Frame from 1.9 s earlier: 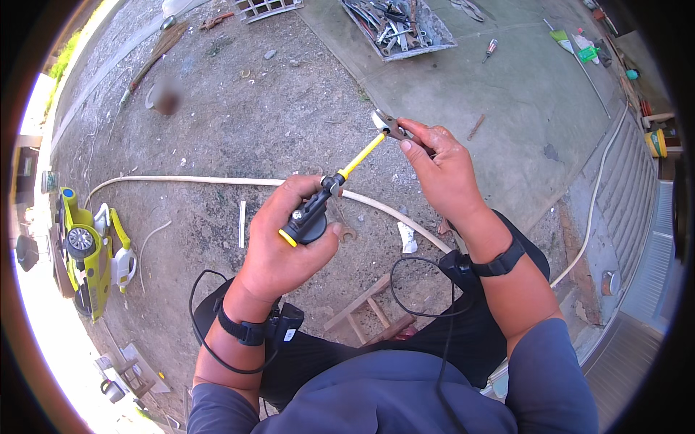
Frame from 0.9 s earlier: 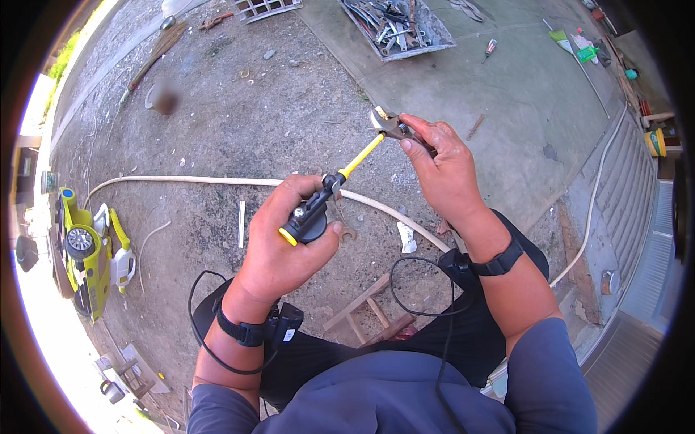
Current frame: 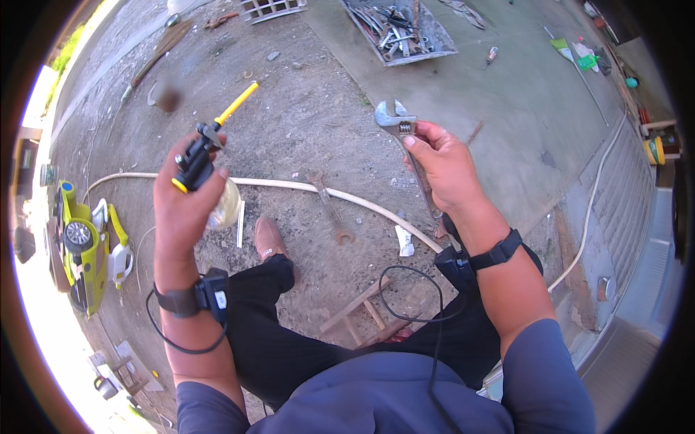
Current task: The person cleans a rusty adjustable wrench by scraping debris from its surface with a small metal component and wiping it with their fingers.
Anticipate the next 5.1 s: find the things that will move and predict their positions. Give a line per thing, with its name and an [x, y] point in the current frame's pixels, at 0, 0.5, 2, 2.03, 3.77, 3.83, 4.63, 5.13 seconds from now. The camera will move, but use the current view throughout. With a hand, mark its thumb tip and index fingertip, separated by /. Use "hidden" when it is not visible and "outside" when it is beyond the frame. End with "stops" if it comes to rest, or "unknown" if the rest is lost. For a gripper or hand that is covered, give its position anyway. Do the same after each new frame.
rusty adjustable wrench: [414, 155] [410, 167] [396, 185] [398, 187] [395, 188] stops
oil can with yellow nozzle: [208, 168] [205, 247] [220, 254] stops
left hand: [218, 171]/[209, 134] [208, 241]/[196, 236] [412, 236]/[409, 230] [413, 235]/[411, 230] [409, 238]/[408, 239] stops
right hand: [407, 137]/[404, 123] [410, 150]/[410, 145] [399, 162]/[395, 156] [400, 164]/[395, 158] [394, 167]/[391, 163] stops

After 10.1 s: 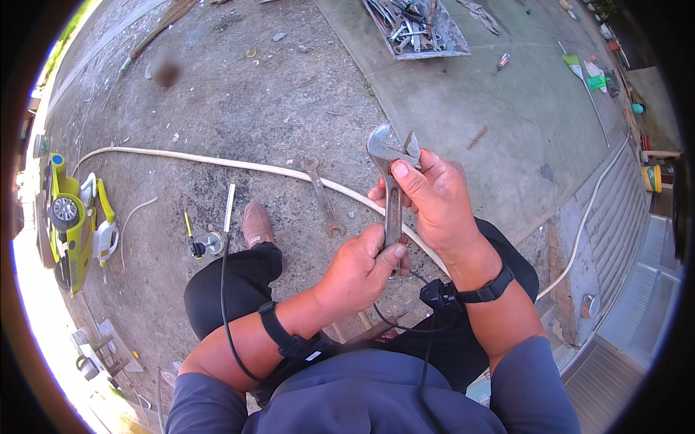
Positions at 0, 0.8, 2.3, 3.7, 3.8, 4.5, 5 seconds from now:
rusty adjustable wrench: [393, 193] [403, 175] [382, 202] [391, 197] [388, 195] [384, 191] [380, 192]
left hand: [400, 248]/[400, 247] [374, 200]/[365, 204] [372, 194]/[338, 217] [394, 235]/[396, 218] [393, 232]/[400, 217] [357, 190]/[351, 192] [355, 197]/[347, 198]
right hand: [399, 165]/[385, 159] [386, 183]/[399, 177] [380, 210]/[390, 199] [390, 170]/[389, 164] [398, 165]/[388, 160] [380, 195]/[381, 184] [371, 202]/[374, 198]

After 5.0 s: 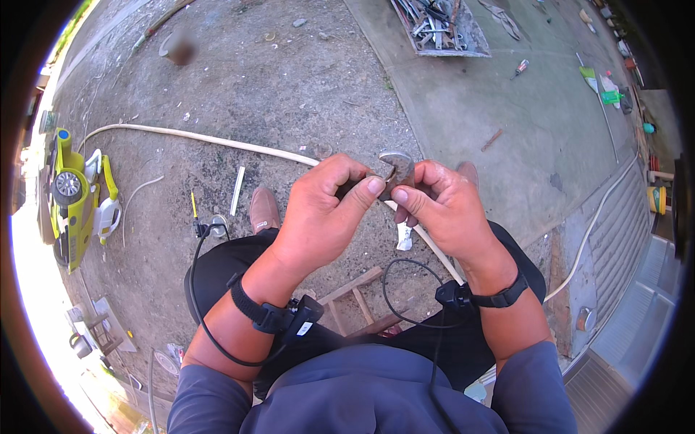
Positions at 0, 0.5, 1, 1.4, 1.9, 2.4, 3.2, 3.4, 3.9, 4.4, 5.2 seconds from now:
rusty adjustable wrench: [403, 183] [403, 191] [394, 212] [394, 215] [395, 219] [389, 225] stops
left hand: [378, 186]/[369, 187] [381, 205]/[378, 157] [367, 233]/[385, 174] [365, 237]/[382, 178] [363, 242]/[380, 180] [365, 253]/[387, 191] [364, 252]/[385, 191] [361, 251]/[382, 192] [360, 249]/[380, 192] stops
right hand: [393, 192]/[396, 189] [399, 198]/[399, 203] [395, 218]/[394, 224] [394, 220]/[391, 225] [390, 220]/[395, 227] [384, 230]/[395, 233] stops

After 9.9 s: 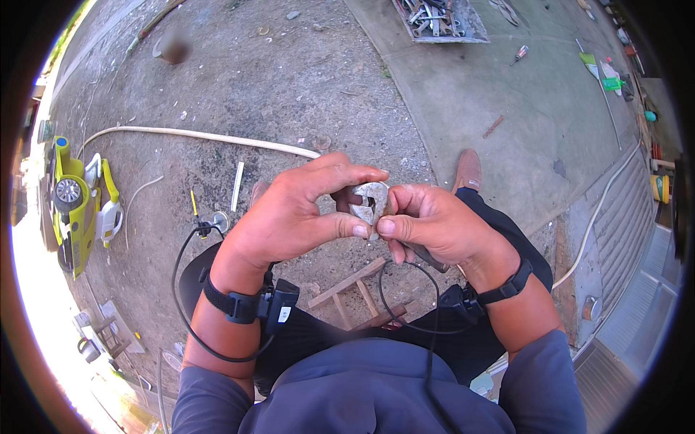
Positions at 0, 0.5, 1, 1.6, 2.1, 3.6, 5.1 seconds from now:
rusty adjustable wrench: [389, 224] [394, 222] [385, 219] [383, 217] [396, 198] [385, 194] [385, 194]
left hand: [366, 239]/[377, 181] [360, 228]/[375, 177] [357, 233]/[378, 184] [355, 229]/[378, 183] [361, 200]/[367, 175] [371, 191]/[360, 202] [363, 187]/[357, 198]
right hand: [380, 220]/[389, 228] [386, 216]/[387, 223] [381, 223]/[386, 228] [380, 221]/[384, 224] [392, 212]/[391, 194] [387, 205]/[394, 194] [384, 204]/[387, 189]

